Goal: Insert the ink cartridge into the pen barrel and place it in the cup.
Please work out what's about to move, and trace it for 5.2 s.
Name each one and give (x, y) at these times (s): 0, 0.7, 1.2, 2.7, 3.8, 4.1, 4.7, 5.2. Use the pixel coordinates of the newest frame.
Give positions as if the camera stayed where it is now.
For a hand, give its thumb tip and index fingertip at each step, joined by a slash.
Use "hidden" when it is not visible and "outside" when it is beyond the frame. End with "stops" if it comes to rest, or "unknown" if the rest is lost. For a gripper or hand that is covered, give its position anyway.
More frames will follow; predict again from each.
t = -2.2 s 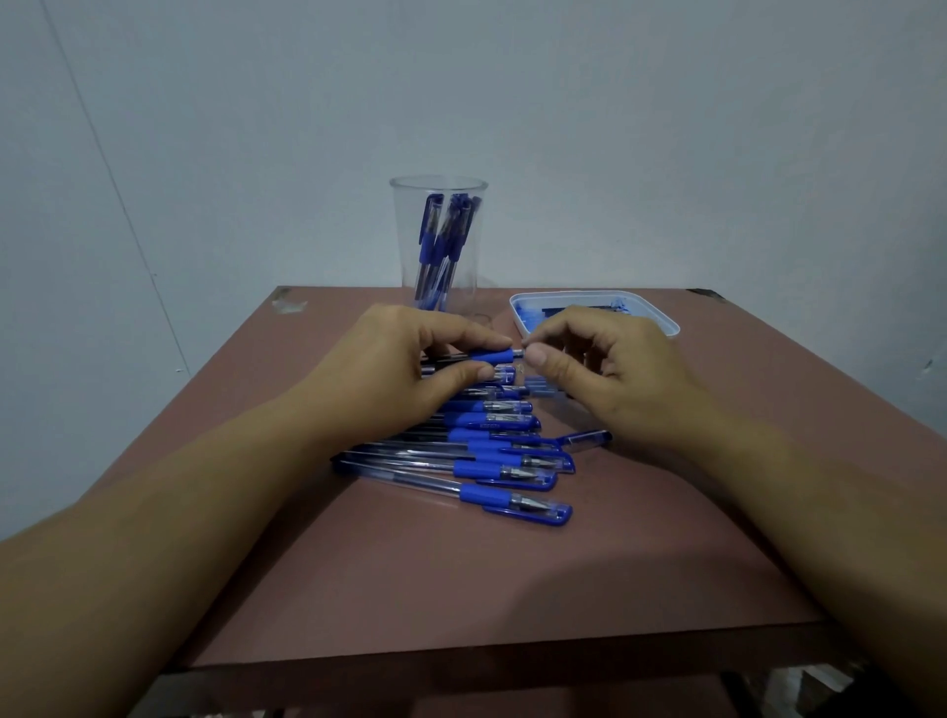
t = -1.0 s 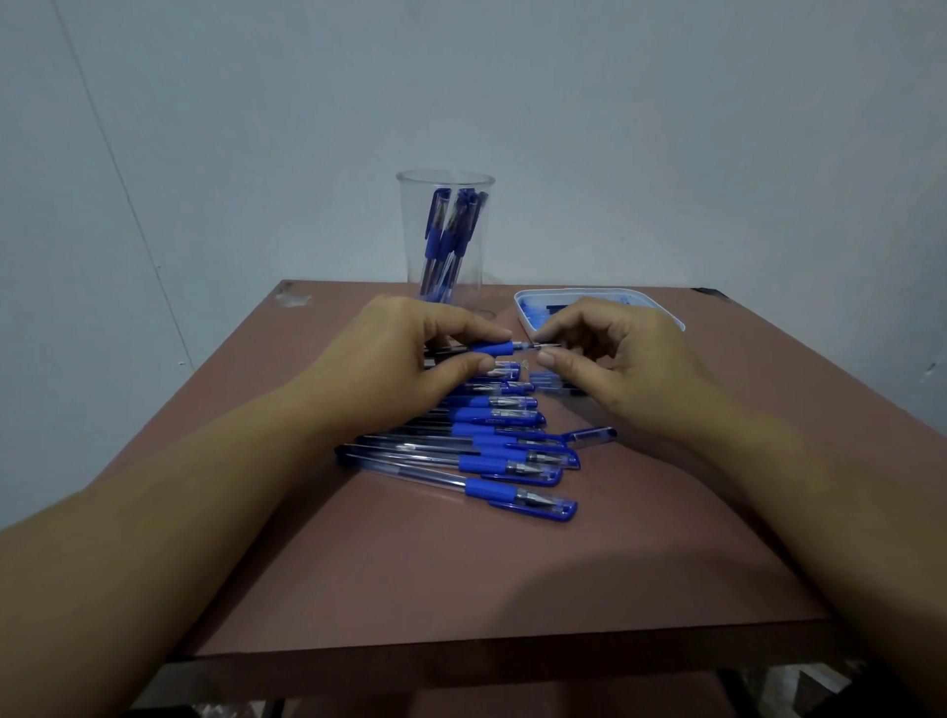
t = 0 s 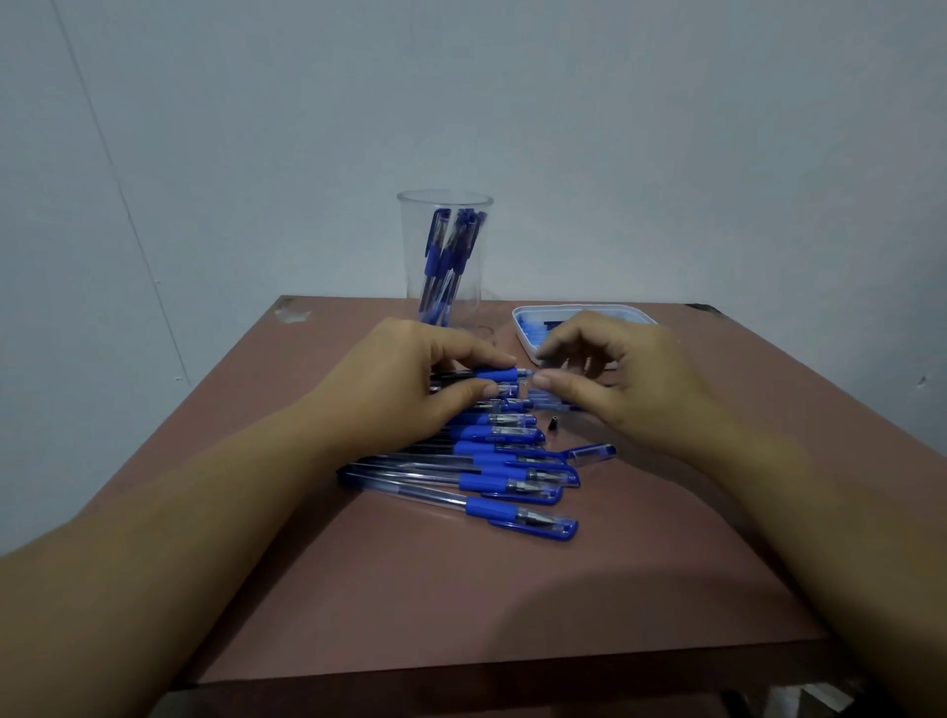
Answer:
clear pen with blue grip: (462, 376) (454, 373) (442, 359) (442, 361) (436, 349) (434, 351) (448, 373) (442, 362)
blue ink cartridge: (530, 372) (556, 368) (600, 354) (608, 406) (608, 406) (608, 406) hidden hidden
blue ink cartridge: hidden hidden hidden (580, 349) (574, 345) (558, 350) (533, 372) (520, 356)
left hand: (494, 387)/(516, 360) (488, 383)/(510, 352) (473, 372)/(497, 347) (467, 370)/(491, 342) (468, 356)/(486, 325) (467, 360)/(485, 332) (482, 384)/(502, 355) (475, 371)/(493, 340)
right hand: (530, 377)/(537, 361) (558, 374)/(557, 362) (607, 361)/(600, 354) (586, 348)/(580, 346) (574, 356)/(571, 347) (562, 361)/(566, 351) (549, 381)/(543, 370) (547, 365)/(533, 347)

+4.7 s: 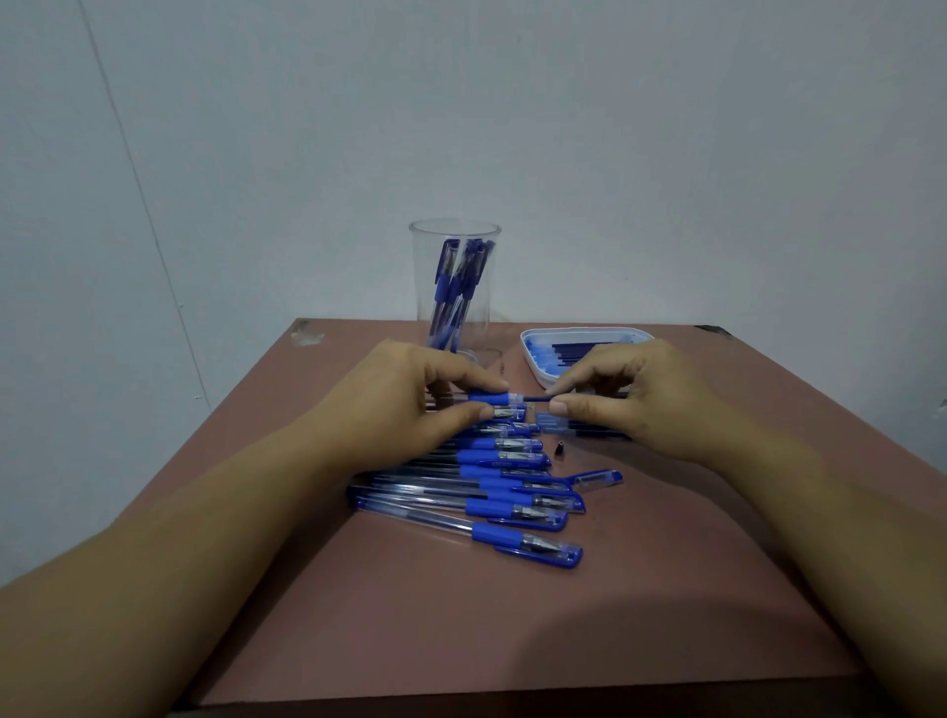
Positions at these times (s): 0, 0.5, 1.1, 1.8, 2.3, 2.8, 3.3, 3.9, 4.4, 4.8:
clear pen with blue grip: (456, 398) (450, 388) (447, 384) (452, 386) (460, 392) (459, 394) (460, 393) (460, 390) (463, 388) (450, 380)
silver metal pen tip: (559, 450) (559, 450) (559, 450) (552, 375) (529, 388) (532, 391) (527, 387) (529, 385) (530, 383) (518, 375)
blue ink cartridge: (539, 398) (526, 382) (511, 378) (517, 379) hidden hidden hidden hidden hidden hidden
left hand: (489, 409)/(509, 381) (483, 396)/(500, 366) (484, 392)/(501, 363) (489, 394)/(507, 363) (498, 402)/(515, 373) (496, 402)/(514, 374) (498, 402)/(513, 374) (496, 399)/(514, 372) (503, 397)/(519, 365) (485, 393)/(506, 365)
right hand: (555, 408)/(549, 396) (553, 390)/(539, 374) (549, 407)/(536, 386) (551, 386)/(552, 370) (532, 392)/(524, 382) (523, 403)/(522, 386) (527, 387)/(524, 397) (523, 390)/(527, 387) (530, 379)/(528, 385) (573, 464)/(564, 441)

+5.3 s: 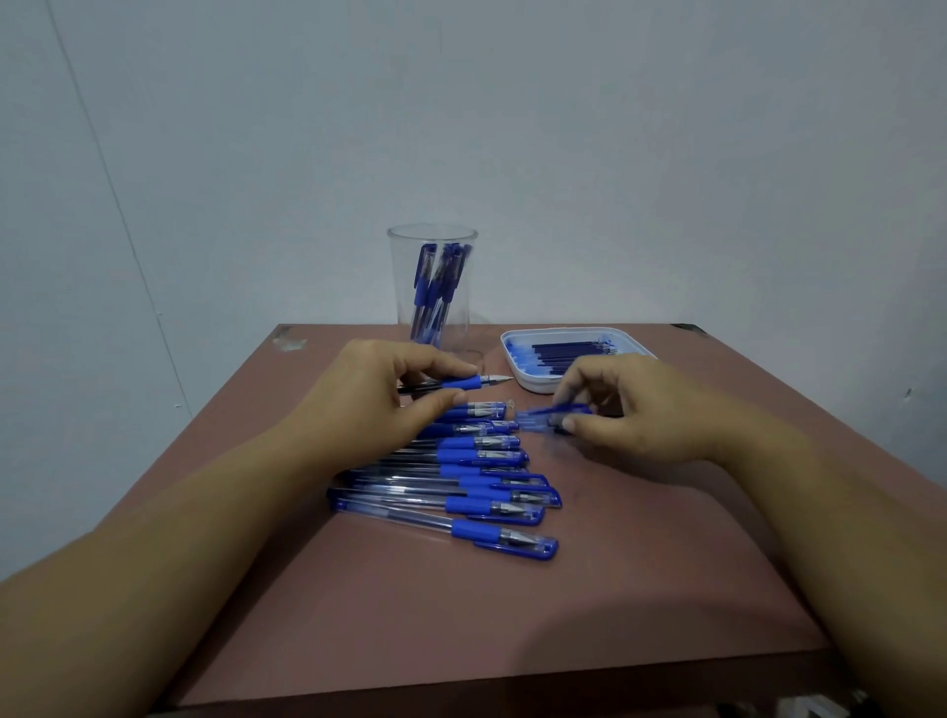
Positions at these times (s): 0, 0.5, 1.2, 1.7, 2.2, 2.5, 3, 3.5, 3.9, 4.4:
clear pen with blue grip: (429, 386) (436, 392) (469, 352) (489, 192) (446, 295) hidden hidden hidden hidden hidden
clear pen cap with blue clip: (562, 416) (523, 384) (540, 329) (541, 158) (459, 249) hidden hidden hidden hidden hidden
clear pen with blue grip: hidden hidden hidden (426, 405) (426, 405) (426, 405) (443, 404) (458, 359) (457, 386) (457, 404)
clear pen cap with blue clip: hidden hidden hidden (487, 404) (487, 404) (487, 404) (485, 402) (530, 334) (531, 357) (539, 366)
left hand: (463, 397)/(483, 371) (470, 403)/(488, 372) (485, 365)/(473, 311) (427, 333)/(410, 231) (423, 324)/(406, 229) (481, 404)/(460, 322) (478, 452)/(464, 396) (483, 375)/(502, 335) (493, 384)/(506, 360) (495, 395)/(518, 373)
right hand: (556, 422)/(553, 411) (522, 386)/(516, 385) (524, 333)/(520, 320) (530, 161)/(555, 149) (466, 233)/(457, 218) (506, 373)/(495, 367) (483, 403)/(482, 400) (536, 336)/(530, 334) (530, 372)/(527, 360) (536, 375)/(530, 375)

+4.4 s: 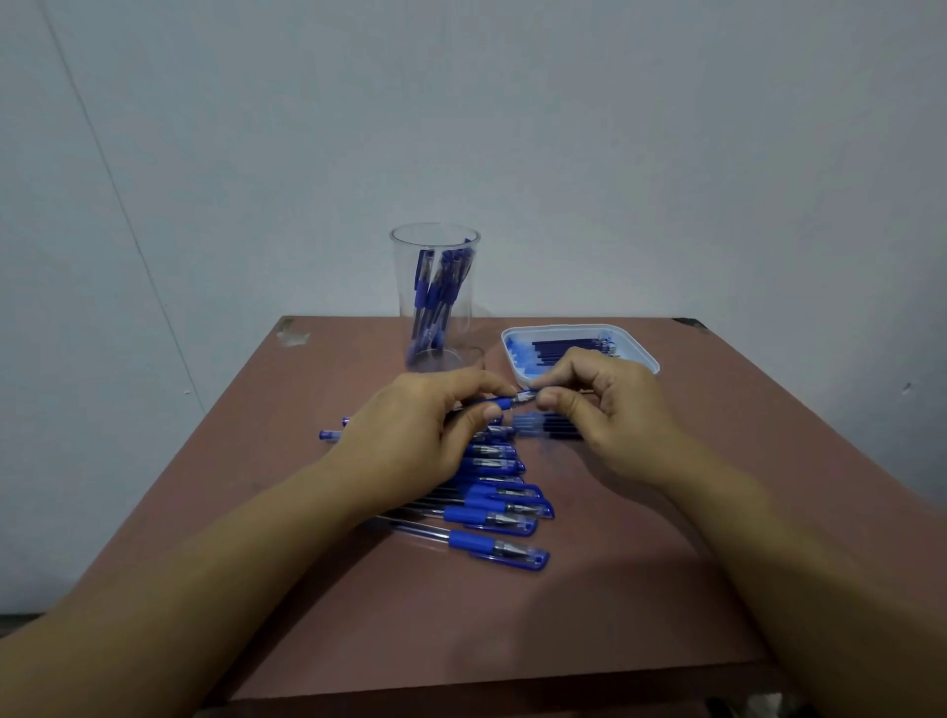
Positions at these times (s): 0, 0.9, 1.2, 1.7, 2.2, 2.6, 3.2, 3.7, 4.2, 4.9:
clear pen with blue grip: (456, 415) (431, 409) (437, 410) stops
clear pen cap with blue clip: (533, 395) (566, 457) (558, 469) (554, 482) stops
silver metal pen tip: (522, 398) (498, 401) (503, 406) (514, 405) (515, 409) (516, 409) (517, 409) (544, 397) (538, 452) (538, 453)
blue ink cartridge: hidden hidden hidden hidden hidden hidden hidden (501, 402) (499, 403) (521, 408)
left hand: (493, 406)/(515, 384) (475, 415)/(482, 397) (477, 419)/(488, 400) (485, 420)/(496, 395) (482, 423)/(493, 402) (483, 421)/(493, 398) (483, 425)/(491, 398) (474, 418)/(480, 396) (472, 420)/(478, 396) (478, 428)/(486, 402)
right hand: (533, 388)/(526, 391) (565, 465)/(566, 447) (555, 453)/(559, 444) (513, 406)/(506, 397) (509, 423)/(505, 401) (505, 419)/(508, 398) (503, 423)/(507, 405) (533, 407)/(528, 396) (548, 440)/(522, 437) (527, 421)/(524, 398)

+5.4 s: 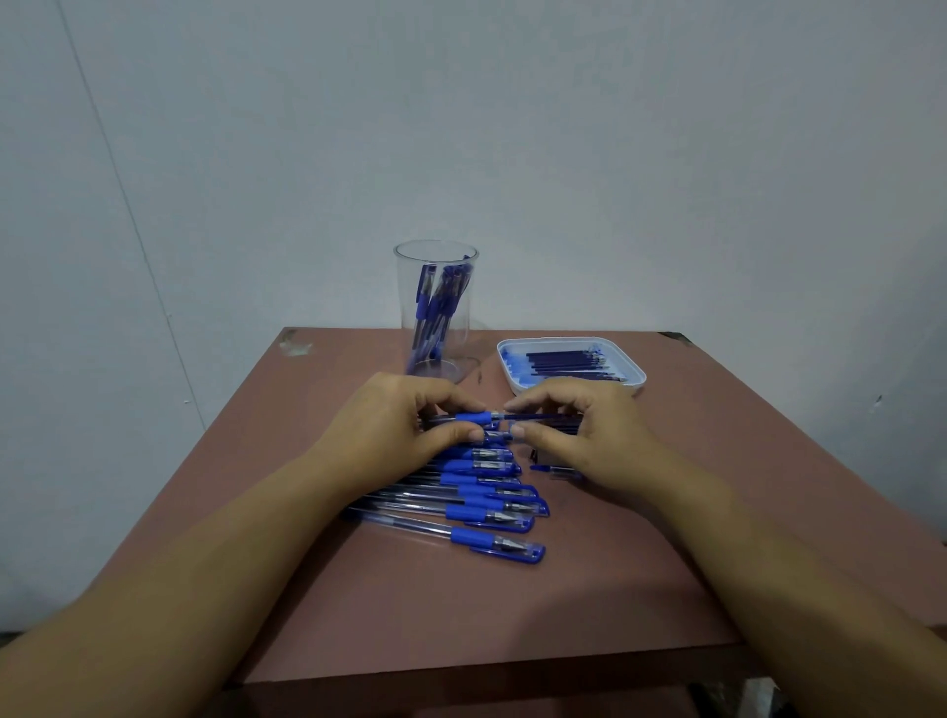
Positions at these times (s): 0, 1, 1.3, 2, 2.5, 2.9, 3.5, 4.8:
clear pen with blue grip: (442, 419) (431, 410) (420, 400) (420, 399) (417, 398) (420, 398) (422, 399) (432, 411)
blue ink cartridge: (525, 416) (547, 403) (563, 412) (574, 419) (574, 419) (574, 419) hidden hidden
blue ink cartridge: hidden hidden hidden hidden (554, 377) (556, 360) (531, 404) (503, 405)
left hand: (480, 433)/(487, 409) (469, 422)/(476, 401) (457, 411)/(464, 392) (457, 409)/(463, 393) (454, 409)/(461, 390) (458, 409)/(464, 391) (462, 410)/(467, 386) (471, 422)/(474, 397)
right hand: (512, 430)/(505, 410) (566, 410)/(562, 401) (576, 413)/(573, 406) (576, 360)/(567, 354) (563, 377)/(561, 376) (548, 366)/(546, 360) (529, 411)/(532, 409) (523, 412)/(518, 390)

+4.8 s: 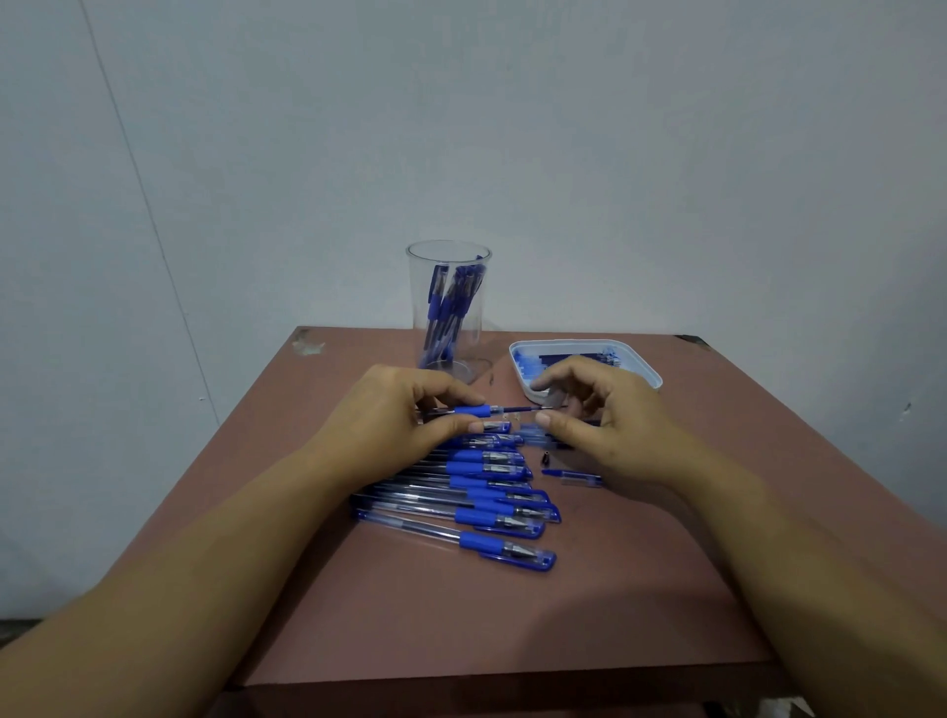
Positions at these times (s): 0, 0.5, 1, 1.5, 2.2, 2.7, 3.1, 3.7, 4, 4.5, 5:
clear pen with blue grip: (442, 413) (442, 413) (442, 411) (449, 416) (452, 416) (451, 418) (453, 418) (447, 416) (450, 416) (458, 422) (523, 299)
clear pen cap with blue clip: (574, 477) (574, 477) (574, 477) (574, 477) (574, 477) (574, 477) (574, 477) (578, 456) (561, 414) (534, 420) (600, 275)
silver metal pen tip: (546, 460) (546, 460) (541, 402) (516, 415) (519, 415) (513, 418) (512, 416) (510, 413) (514, 411) hidden hidden
left hand: (482, 425)/(485, 400) (484, 425)/(491, 402) (482, 425)/(489, 400) (494, 429)/(501, 406) (491, 429)/(499, 405) (493, 434)/(500, 409) (492, 433)/(502, 407) (486, 430)/(492, 406) (487, 426)/(495, 410) (493, 425)/(499, 402) (451, 344)/(423, 260)
right hand: (535, 416)/(530, 394) (538, 436)/(532, 419) (541, 407)/(541, 402) (508, 424)/(507, 412) (506, 422)/(505, 401) (507, 417)/(507, 420) (508, 416)/(503, 410) (562, 462)/(562, 454) (541, 415)/(540, 407) (509, 417)/(506, 410) (574, 281)/(607, 264)

